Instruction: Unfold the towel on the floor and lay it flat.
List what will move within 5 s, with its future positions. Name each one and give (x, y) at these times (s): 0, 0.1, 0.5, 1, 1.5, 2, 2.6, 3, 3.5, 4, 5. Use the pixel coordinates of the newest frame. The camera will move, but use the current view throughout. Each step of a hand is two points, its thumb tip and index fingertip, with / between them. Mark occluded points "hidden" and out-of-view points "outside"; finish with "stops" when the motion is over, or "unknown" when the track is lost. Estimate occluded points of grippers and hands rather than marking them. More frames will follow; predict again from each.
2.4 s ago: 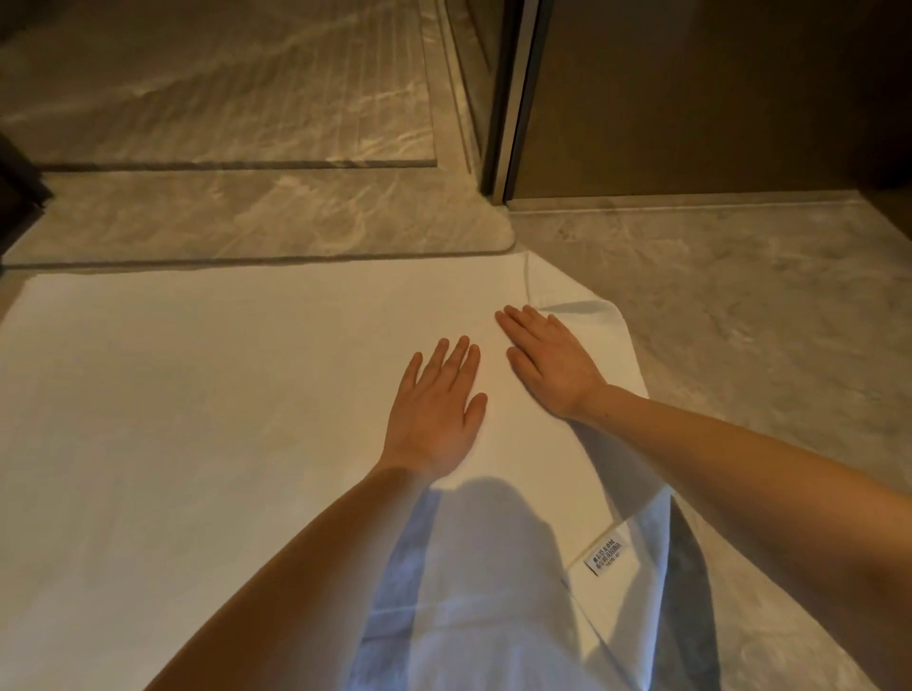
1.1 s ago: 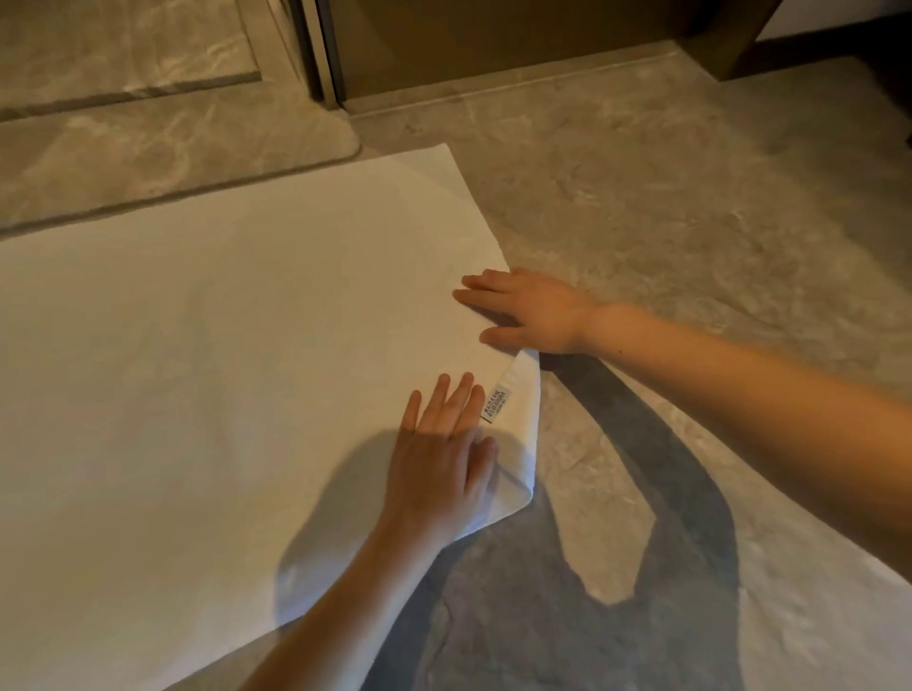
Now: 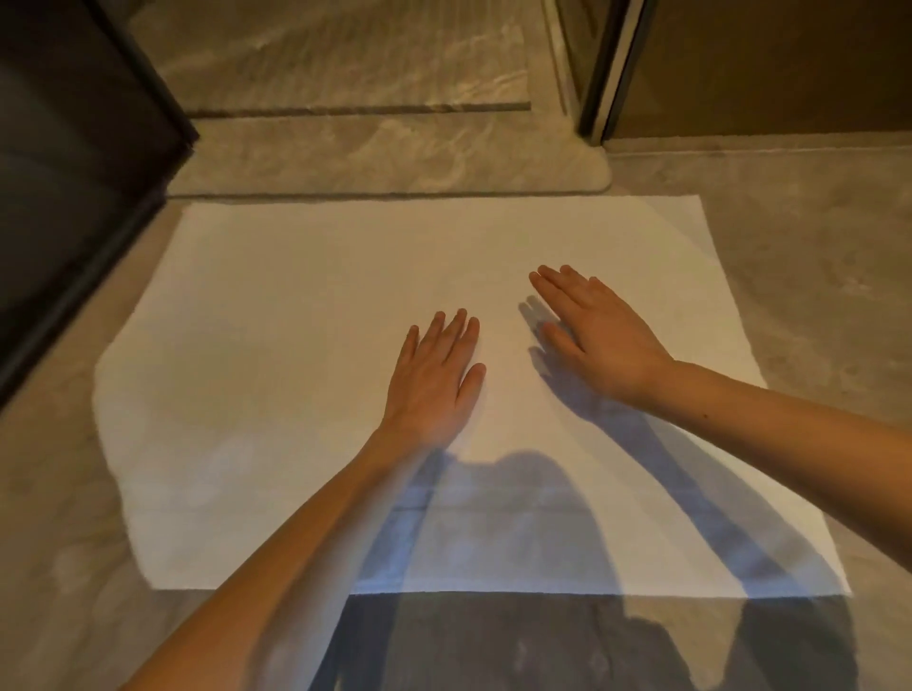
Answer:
white towel: (449, 359) (449, 359) (449, 359) (418, 355) (417, 356) (419, 348) (421, 344) (415, 349) (432, 360) (466, 373) (446, 381)
left hand: (478, 362)/(469, 319) (443, 358)/(434, 318) (245, 402)/(228, 364) (144, 429)/(90, 399) (153, 430)/(126, 395) (165, 425)/(159, 388) (187, 416)/(166, 381) (103, 416)/(110, 390) (213, 418)/(194, 375) (300, 297)/(296, 255) (204, 259)/(198, 223)
right hand: (543, 322)/(537, 273) (504, 313)/(495, 266) (253, 381)/(232, 338) (241, 419)/(228, 377) (252, 411)/(237, 379) (252, 410)/(239, 379) (252, 411)/(238, 375) (251, 411)/(238, 378) (257, 388)/(251, 348) (317, 306)/(320, 267) (300, 305)/(305, 267)

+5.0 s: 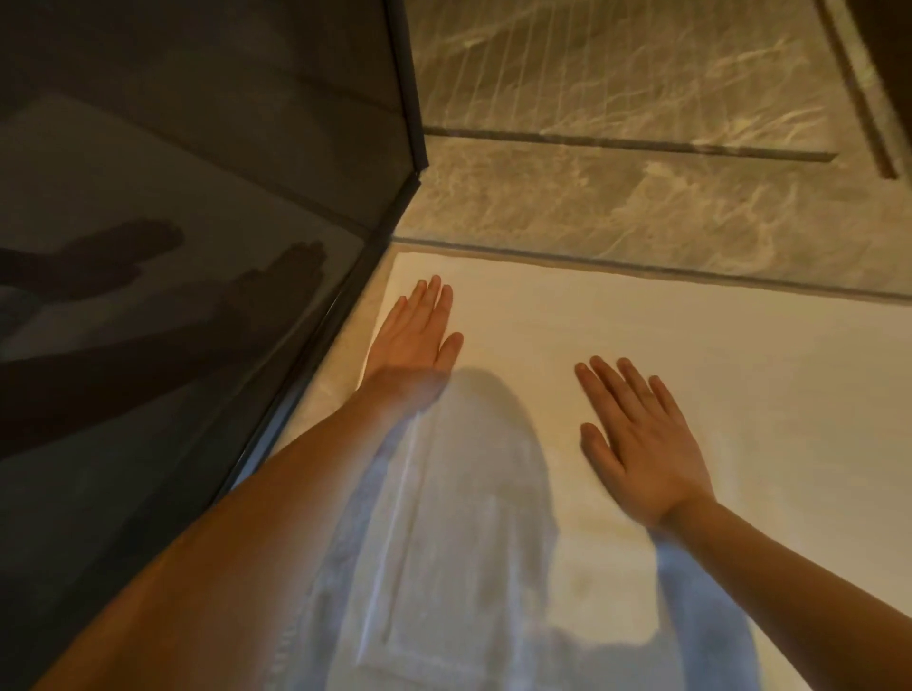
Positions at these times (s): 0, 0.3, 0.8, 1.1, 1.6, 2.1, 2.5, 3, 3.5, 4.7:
white towel: (727, 524) (715, 515) (714, 501) (723, 490) (742, 492) (734, 490) (722, 508) (742, 531) (733, 519) (677, 504)
left hand: (452, 332)/(444, 284) (452, 335)/(443, 287) (455, 335)/(444, 290) (543, 310)/(541, 268) (428, 294)/(416, 254) (437, 380)/(431, 332) (434, 381)/(427, 333) (433, 383)/(429, 336) (499, 488)/(489, 428) (401, 501)/(392, 440)
right hand: (589, 423)/(586, 366) (550, 357)/(550, 308) (565, 324)/(581, 280) (569, 322)/(580, 279) (571, 320)/(579, 278) (574, 321)/(580, 279) (501, 346)/(511, 301) (585, 432)/(597, 380) (585, 434)/(600, 382) (467, 531)/(476, 467)

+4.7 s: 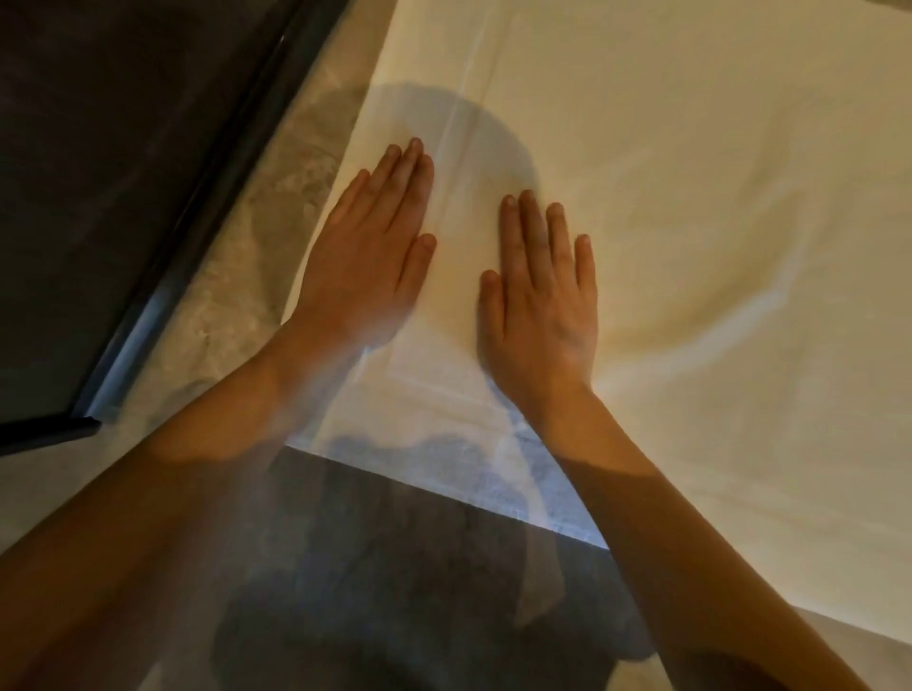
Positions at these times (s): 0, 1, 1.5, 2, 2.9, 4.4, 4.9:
white towel: (755, 256) (759, 317) (760, 336) (832, 338) (783, 298) (715, 292) (718, 287)
left hand: (424, 230)/(420, 154) (361, 362)/(353, 296) (365, 363)/(357, 294) (360, 363)/(354, 295) (713, 161)/(746, 101) stops
right hand: (495, 270)/(516, 203) (568, 306)/(602, 236) (424, 369)/(443, 289) (564, 433)/(603, 366) (557, 440)/(595, 364) outside outside

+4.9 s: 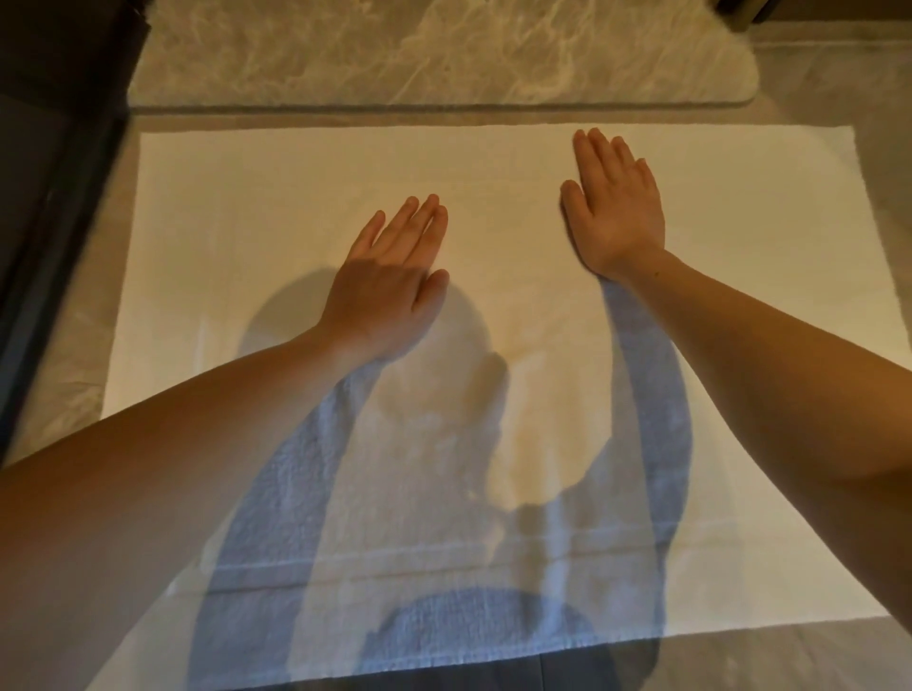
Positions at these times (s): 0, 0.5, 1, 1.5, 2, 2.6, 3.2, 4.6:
white towel: (506, 349) (496, 344) (508, 350) (506, 352) (520, 353) (532, 367) (537, 401) (494, 397)
left hand: (438, 269)/(437, 210) (433, 277)/(437, 218) (462, 290)/(470, 230) (531, 473)/(564, 411) (461, 360)/(484, 304) (293, 323)/(307, 269) (278, 332)/(291, 273) (511, 326)/(543, 282)
right hand: (572, 182)/(583, 137) (432, 269)/(439, 211) (592, 276)/(610, 225) (589, 276)/(609, 225) (589, 279)/(609, 227) (323, 415)/(305, 334) (329, 661)/(256, 621) (494, 540)/(449, 478)

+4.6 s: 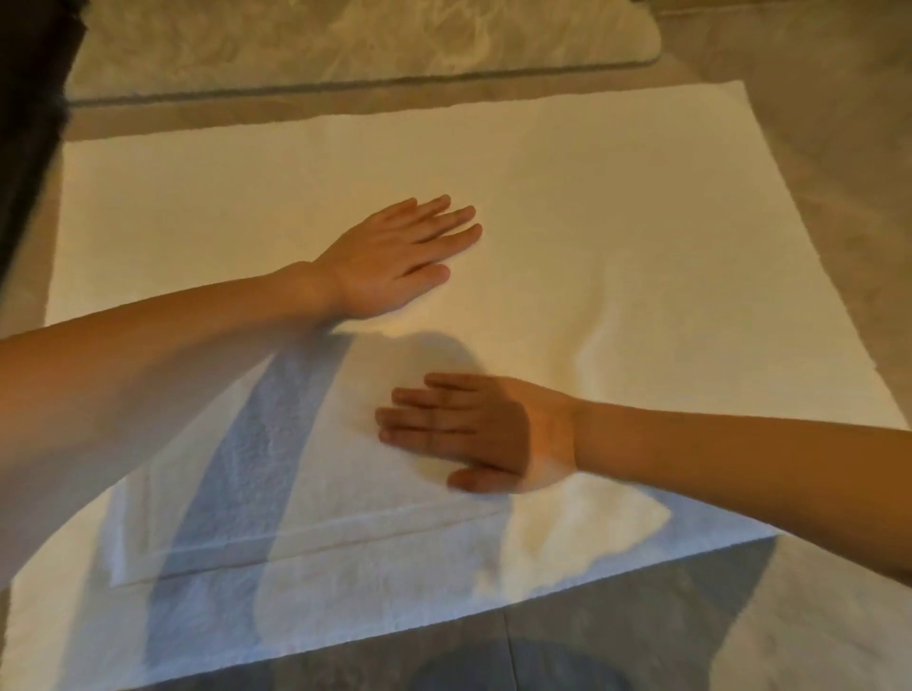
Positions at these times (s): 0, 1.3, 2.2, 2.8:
white towel: (435, 335) (439, 329) (458, 344) (486, 337)
left hand: (446, 268)/(475, 228) (522, 230)/(544, 194) (553, 239)/(579, 204) (638, 257)/(662, 225)
right hand: (445, 469)/(395, 414) (542, 443)/(501, 386) (604, 485)/(558, 421) (658, 326)/(623, 285)

